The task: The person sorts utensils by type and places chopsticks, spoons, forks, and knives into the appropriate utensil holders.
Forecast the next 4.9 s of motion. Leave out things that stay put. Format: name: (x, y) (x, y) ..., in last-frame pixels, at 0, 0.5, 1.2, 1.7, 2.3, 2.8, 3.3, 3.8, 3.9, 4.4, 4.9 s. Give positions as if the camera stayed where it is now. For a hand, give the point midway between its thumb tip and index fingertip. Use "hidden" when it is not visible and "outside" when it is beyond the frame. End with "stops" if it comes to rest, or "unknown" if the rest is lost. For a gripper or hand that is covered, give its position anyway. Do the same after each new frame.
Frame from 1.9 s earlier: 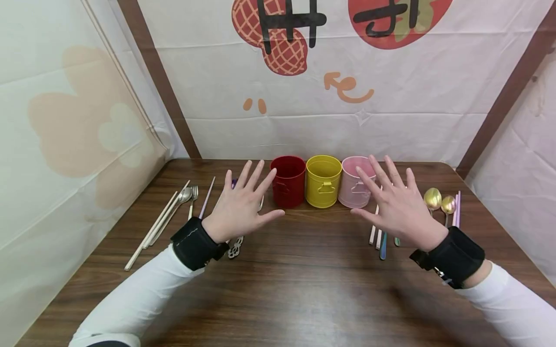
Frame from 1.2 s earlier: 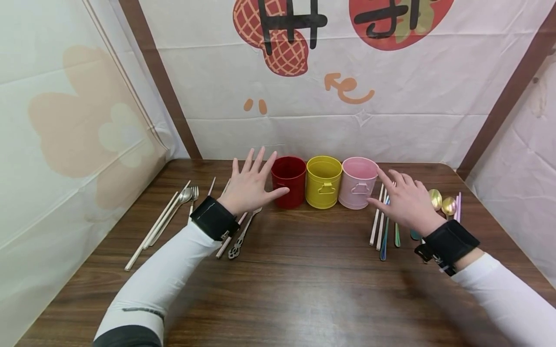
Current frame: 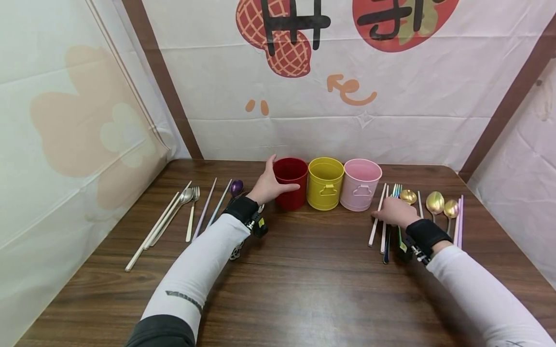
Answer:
pale pink chopstick: (378, 213) (380, 213) (413, 154) (389, 99) (325, 129) (302, 145) (286, 155) stops
right hand: (366, 217) (367, 217) (396, 160) (362, 115) (304, 141) (286, 159) (285, 158) (297, 149) (303, 145) (363, 145) (374, 212)

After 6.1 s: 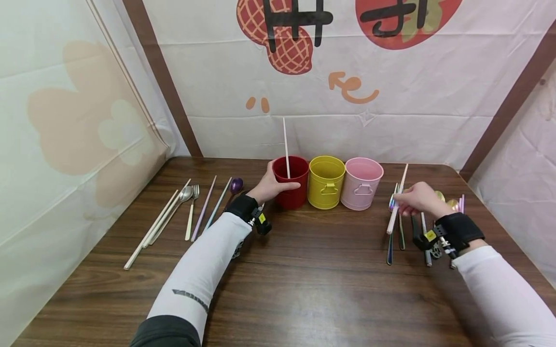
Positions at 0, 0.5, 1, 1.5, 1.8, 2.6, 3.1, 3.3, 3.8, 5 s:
pale pink chopstick: (398, 200) (410, 144) (389, 93) (341, 107) (317, 127) (287, 151) stops
left hand: (278, 171) (278, 171) (278, 171) (278, 171) (278, 171) (279, 171) (278, 170) (279, 170) (277, 172) (315, 167)
right hand: (384, 204) (392, 155) (364, 114) (316, 122) (298, 140) (288, 163) (298, 156) (309, 151) (349, 144) (377, 225)

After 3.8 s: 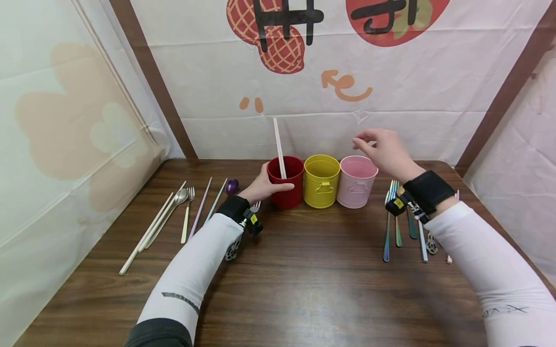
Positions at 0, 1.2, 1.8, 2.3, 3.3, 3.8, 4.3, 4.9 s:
long iridescent fork: (387, 222) (387, 222) (384, 224) (386, 224) (405, 195) (397, 130) (356, 121) (332, 143)
left hand: (272, 172) (309, 166) (310, 170) stops
right hand: (342, 143) (373, 222) (374, 225) (374, 226) (392, 192) (381, 138) (342, 128) (321, 147)

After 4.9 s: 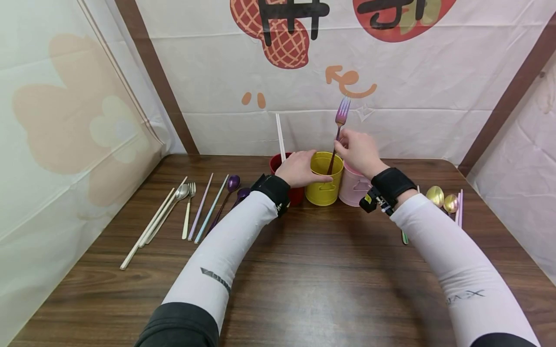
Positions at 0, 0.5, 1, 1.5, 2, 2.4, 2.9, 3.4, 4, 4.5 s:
long iridescent fork: (336, 141) (330, 157) (319, 158) stops
iridescent fork: (405, 238) (405, 238) (405, 238) (405, 238) (405, 238) (405, 238) (405, 238) (404, 212) (405, 208) (414, 168)
right hand: (325, 144) (320, 163) (322, 158) (349, 144) (380, 162) (386, 188) (388, 209) (387, 209) (389, 208) (400, 163)

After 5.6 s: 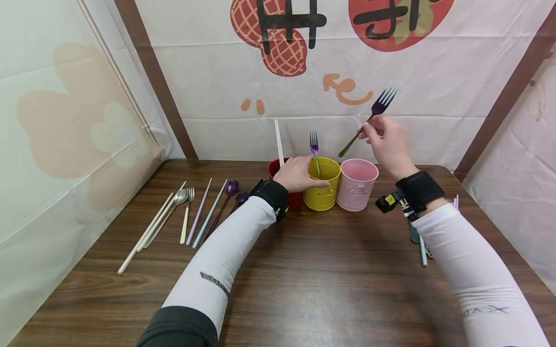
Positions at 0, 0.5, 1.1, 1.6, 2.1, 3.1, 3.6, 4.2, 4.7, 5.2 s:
iridescent fork: (367, 121) (340, 146) (330, 162) (319, 150) stops
gold spoon with green handle: (414, 232) (414, 232) (414, 232) (414, 232) (414, 232) (414, 232) (414, 232) (410, 213) (411, 212) (413, 191)
left hand: (312, 174) (312, 175) (312, 174) (311, 174) (312, 174) (336, 168) (343, 177) stops
right hand: (352, 125) (330, 147) (318, 166) (318, 165) (326, 160) (389, 178) (396, 212) (395, 214) (395, 214) (397, 194)

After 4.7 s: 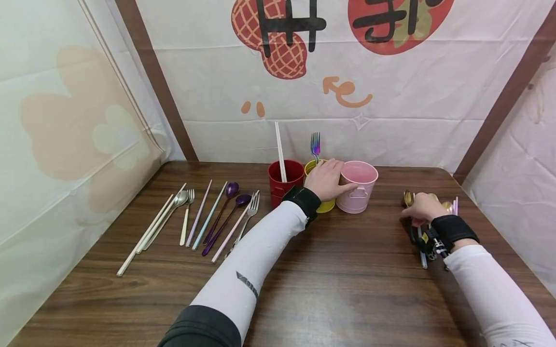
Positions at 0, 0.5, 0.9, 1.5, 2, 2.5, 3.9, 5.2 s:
gold spoon with green handle: (410, 214) (414, 191) (415, 163) (415, 132) (392, 138) (373, 162) (361, 170) (361, 170)
right hand: (394, 215) (397, 195) (401, 168) (399, 136) (378, 141) (360, 165) (362, 167) (416, 222)

